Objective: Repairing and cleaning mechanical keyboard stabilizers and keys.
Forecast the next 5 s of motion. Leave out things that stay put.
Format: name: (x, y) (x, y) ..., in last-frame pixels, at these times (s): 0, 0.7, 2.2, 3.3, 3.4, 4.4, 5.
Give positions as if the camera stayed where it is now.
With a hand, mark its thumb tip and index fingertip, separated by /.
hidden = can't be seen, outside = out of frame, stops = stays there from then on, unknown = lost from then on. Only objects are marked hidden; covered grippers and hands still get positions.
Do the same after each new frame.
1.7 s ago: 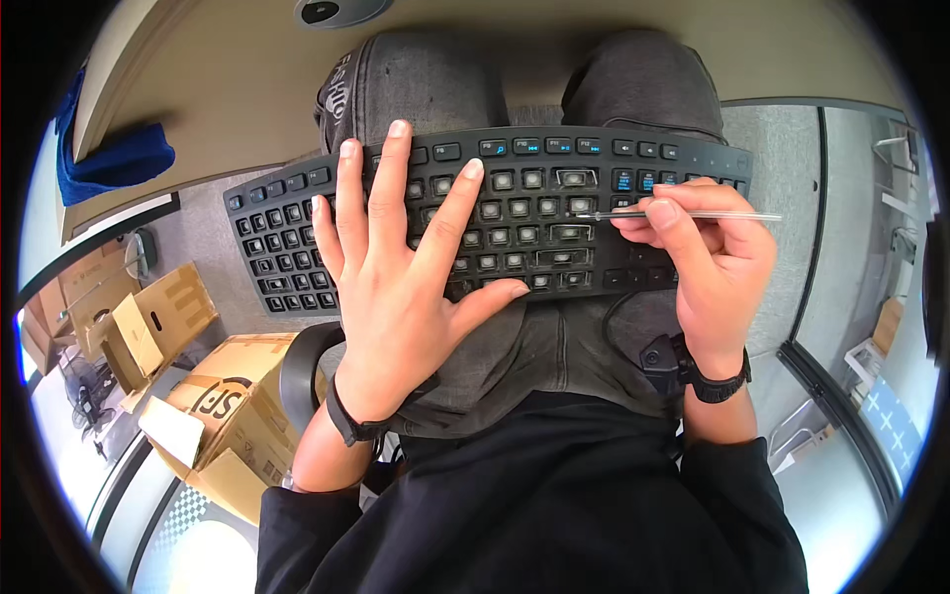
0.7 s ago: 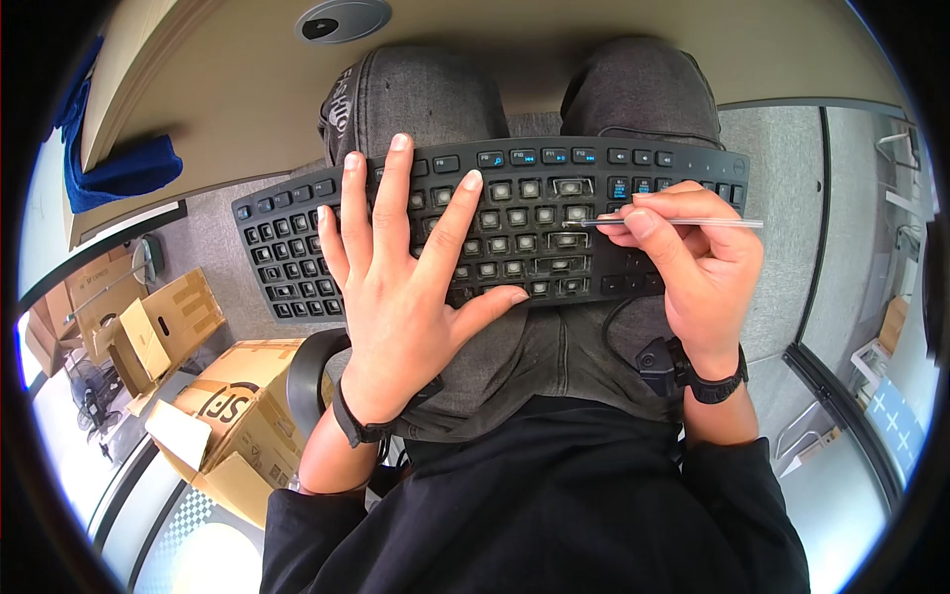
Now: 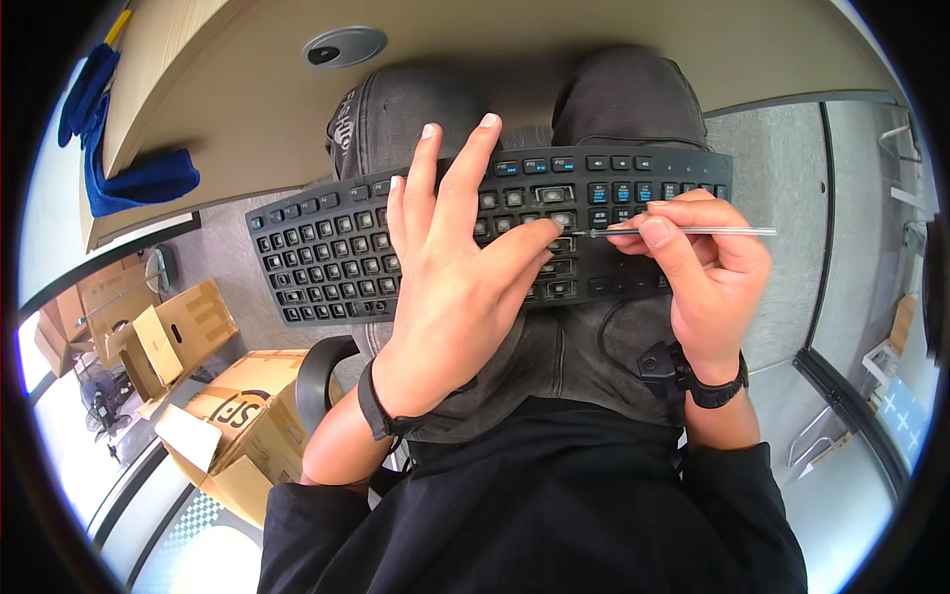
black keyboard with missing keycaps: (490, 233) (513, 224) (461, 234) (471, 232) (471, 231) stops
thin metal pick tool: (672, 232) (693, 232) (549, 260) (608, 253) (615, 248) (600, 268) (605, 290)
left hand: (522, 258)/(541, 226) (524, 239)/(530, 229) (473, 314)/(434, 225) unknown
right hand: (648, 227)/(650, 207) (659, 230)/(661, 212) (532, 247)/(510, 236) (582, 251)/(588, 238) (586, 253)/(590, 238) (578, 269)/(589, 258) (572, 289)/(579, 280)

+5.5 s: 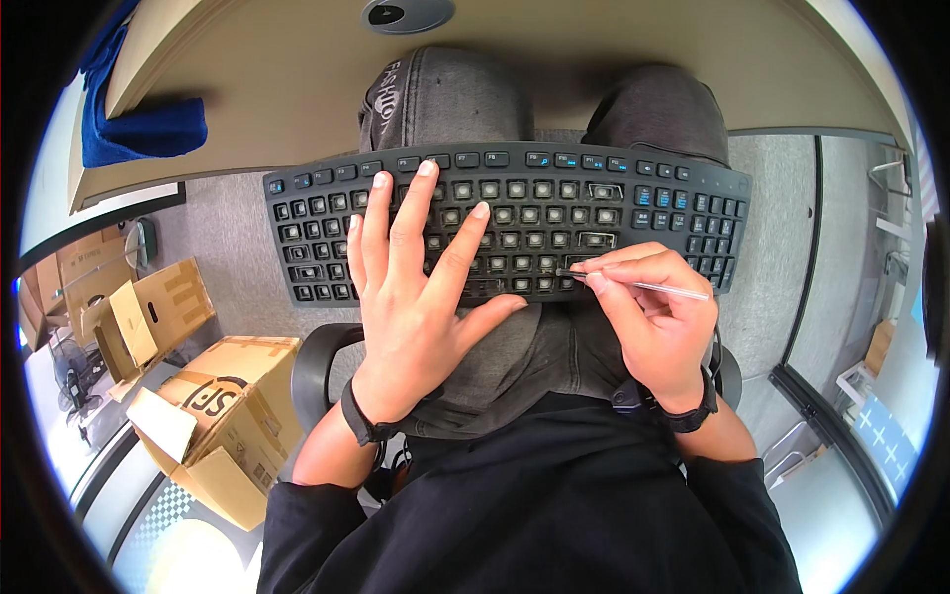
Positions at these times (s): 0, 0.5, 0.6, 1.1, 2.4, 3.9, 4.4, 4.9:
black keyboard with missing keycaps: (512, 222) (510, 222) (509, 223) (523, 223) (489, 220) (495, 217) stops
thin metal pick tool: (637, 285) (635, 282) (635, 282) (653, 276) (607, 200) (601, 148) (622, 198) (634, 218)
right hand: (598, 282)/(601, 274) (601, 281)/(607, 273) (601, 281)/(608, 273) (629, 276)/(645, 267) (570, 201)/(560, 171) (568, 177)/(566, 160) (601, 197)/(606, 183) (619, 215)/(625, 201)

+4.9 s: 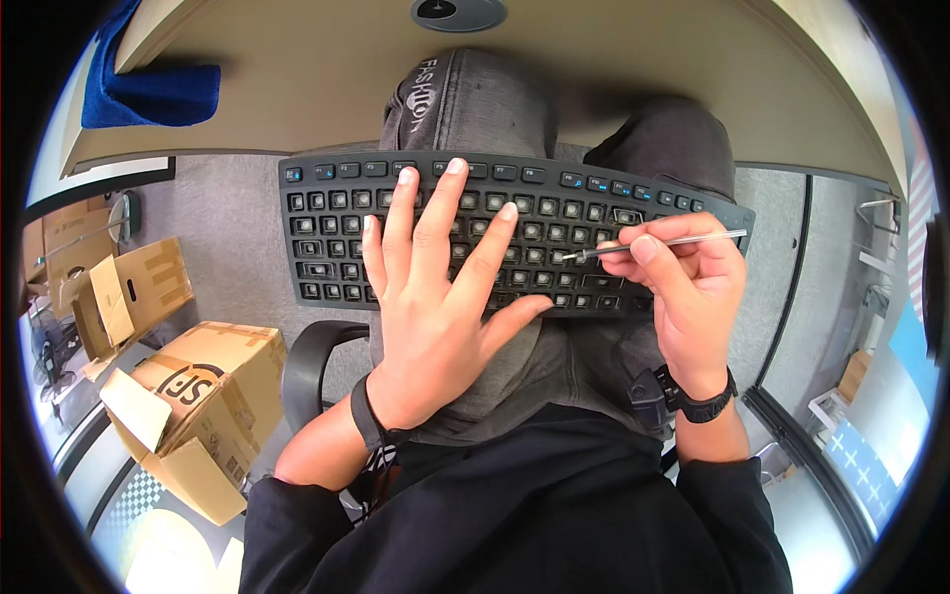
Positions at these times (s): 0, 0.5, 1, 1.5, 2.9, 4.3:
thin metal pick tool: (653, 245) (659, 264) (634, 251) (582, 183) (617, 284) (582, 289)
left hand: (517, 306)/(498, 211) (415, 265)/(418, 266) (396, 245)/(384, 197) (471, 305)/(429, 177) (460, 295)/(440, 189) (280, 222)/(278, 186)
right hand: (640, 241)/(646, 228) (643, 268)/(657, 248) (584, 245)/(594, 228) (563, 210)/(562, 196) (587, 281)/(605, 276) (541, 277)/(546, 269)

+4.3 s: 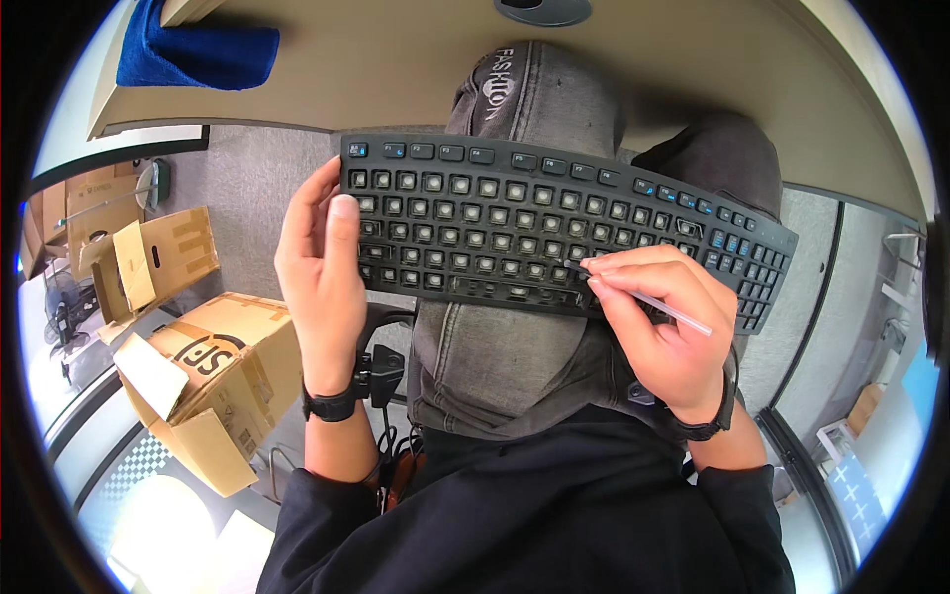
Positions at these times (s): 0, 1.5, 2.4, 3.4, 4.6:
black keyboard with missing keycaps: (564, 232) (561, 230) (573, 232) (566, 234) (538, 229)
thin metal pick tool: (643, 297) (636, 299) (553, 344) (611, 392) (605, 309)
left hand: (332, 200)/(330, 163) (513, 296)/(483, 190) (505, 290)/(489, 191) (466, 288)/(474, 284) (488, 289)/(437, 177)
right hand: (602, 281)/(611, 273) (594, 287)/(604, 281) (546, 326)/(548, 312) (565, 384)/(576, 381) (557, 289)/(563, 274)

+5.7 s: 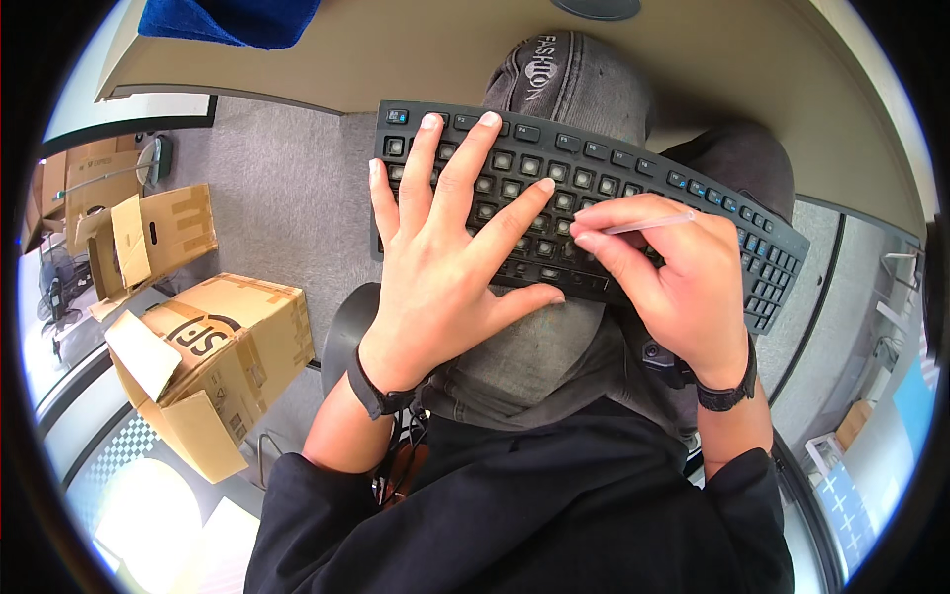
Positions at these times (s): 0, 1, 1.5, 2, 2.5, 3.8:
thin metal pick tool: (631, 226) (640, 258) (643, 240) (630, 318) (647, 311) (627, 246)
right hand: (594, 237)/(588, 221) (605, 258)/(602, 241) (604, 250)/(609, 238) (594, 299)/(596, 288) (611, 302)/(621, 295) (575, 250)/(577, 233)

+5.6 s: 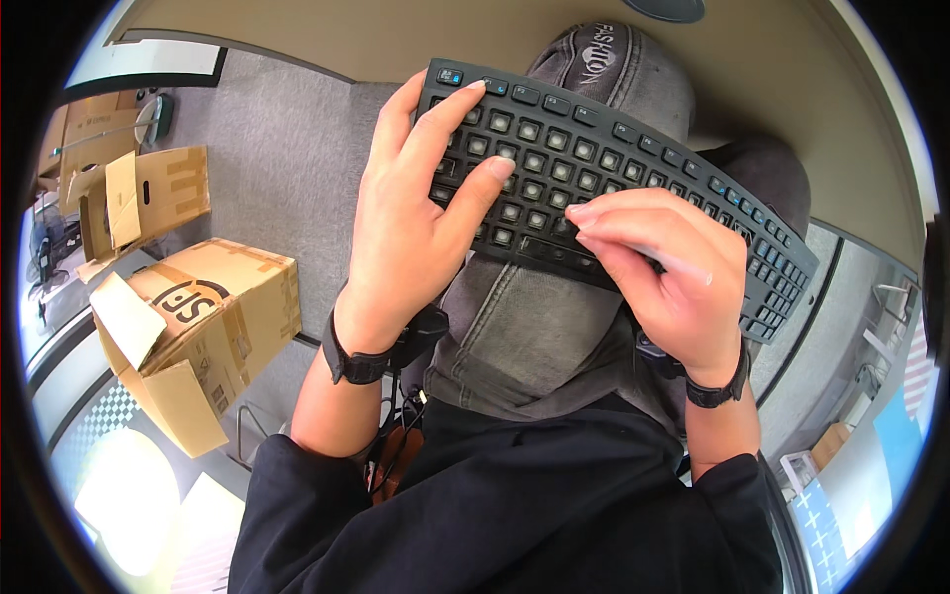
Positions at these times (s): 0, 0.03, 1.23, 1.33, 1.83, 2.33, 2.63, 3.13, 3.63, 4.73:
thin metal pick tool: (638, 247) (634, 252) (643, 253) (646, 251) (657, 230) (648, 199) (673, 210) (719, 237) (703, 239) (687, 237)
right hand: (590, 236)/(590, 223) (587, 238)/(587, 226) (604, 258)/(600, 248) (605, 254)/(599, 244) (615, 230)/(613, 224) (605, 221)/(609, 208) (645, 218)/(651, 195) (702, 234)/(718, 216) (658, 233)/(673, 214) (641, 234)/(644, 224)

